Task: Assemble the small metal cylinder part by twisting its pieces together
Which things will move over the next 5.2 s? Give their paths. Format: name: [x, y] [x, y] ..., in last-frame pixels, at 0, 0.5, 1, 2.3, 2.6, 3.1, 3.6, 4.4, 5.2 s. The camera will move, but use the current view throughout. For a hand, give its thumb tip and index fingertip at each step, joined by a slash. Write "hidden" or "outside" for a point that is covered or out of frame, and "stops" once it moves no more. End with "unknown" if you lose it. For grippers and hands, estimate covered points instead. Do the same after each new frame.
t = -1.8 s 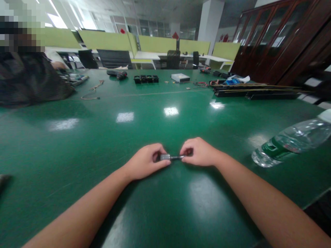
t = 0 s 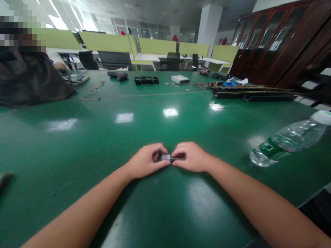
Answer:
small dark ring nut: [172, 158] [172, 158] [172, 158] [181, 157] [183, 157] [186, 156] [173, 159] stops
right hand: [174, 163]/[172, 160] [173, 161]/[171, 160] [175, 161]/[173, 160] [183, 161]/[182, 159] [185, 160]/[183, 158] [188, 159]/[186, 156] [176, 164]/[171, 159] stops

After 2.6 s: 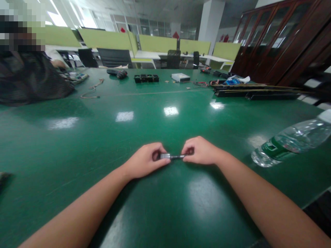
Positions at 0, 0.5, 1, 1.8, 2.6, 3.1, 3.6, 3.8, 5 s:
small dark ring nut: [183, 156] [186, 156] [172, 158] [172, 159] [172, 159] [174, 159] stops
right hand: [185, 160]/[183, 158] [188, 159]/[186, 156] [176, 163]/[171, 158] [173, 162]/[171, 160] [176, 161]/[172, 160] [178, 161]/[175, 160] stops

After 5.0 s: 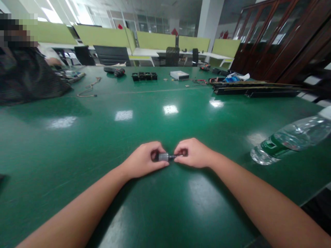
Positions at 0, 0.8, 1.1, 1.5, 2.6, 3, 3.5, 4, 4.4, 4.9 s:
small dark ring nut: [174, 157] [170, 157] [170, 157] [170, 158] [172, 158] [173, 158] [174, 158] [174, 157] [176, 157] [184, 154]
right hand: [176, 161]/[175, 158] [171, 160]/[170, 159] [172, 161]/[171, 159] [172, 161]/[172, 159] [175, 161]/[173, 159] [175, 161]/[174, 159] [177, 161]/[176, 159] [178, 161]/[176, 159] [179, 160]/[178, 158] [186, 157]/[184, 154]

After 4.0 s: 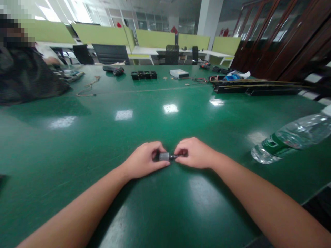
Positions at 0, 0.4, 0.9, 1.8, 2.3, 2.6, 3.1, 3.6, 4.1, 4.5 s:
small dark ring nut: [175, 156] [177, 156] [185, 153] [173, 157] [172, 156] [171, 157] [171, 157] [171, 157] [173, 157] [175, 157]
right hand: [178, 160]/[177, 158] [180, 159]/[178, 157] [186, 156]/[184, 153] [177, 161]/[175, 157] [176, 161]/[171, 156] [173, 160]/[171, 158] [173, 160]/[172, 158] [174, 160]/[172, 158] [176, 160]/[174, 159] [179, 161]/[176, 159]

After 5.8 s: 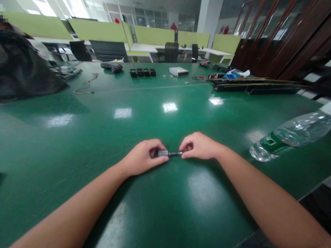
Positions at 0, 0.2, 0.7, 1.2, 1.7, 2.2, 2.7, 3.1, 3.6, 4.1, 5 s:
small dark ring nut: [180, 154] [170, 155] [169, 154] [170, 154] [171, 154] [172, 154] [174, 154] [180, 153] [187, 150] [185, 152] [170, 155]
right hand: [182, 158]/[179, 154] [173, 158]/[170, 154] [171, 158]/[169, 155] [172, 157]/[170, 156] [174, 157]/[172, 157] [175, 158]/[173, 156] [177, 158]/[175, 156] [181, 157]/[180, 154] [189, 154]/[186, 149] [187, 156]/[185, 152] [172, 158]/[169, 156]

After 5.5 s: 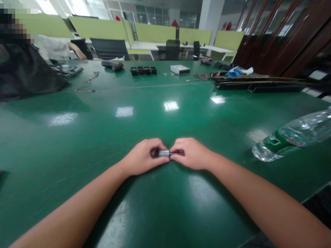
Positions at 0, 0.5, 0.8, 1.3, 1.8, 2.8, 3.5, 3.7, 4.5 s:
small dark ring nut: [170, 154] [171, 154] [172, 154] [176, 154] [185, 151] [174, 152] stops
right hand: [171, 157]/[170, 157] [173, 157]/[171, 156] [174, 158]/[172, 156] [178, 158]/[177, 156] [187, 155]/[185, 152] [178, 157]/[172, 150] [171, 156]/[170, 155] [172, 157]/[171, 155] [174, 157]/[173, 156]

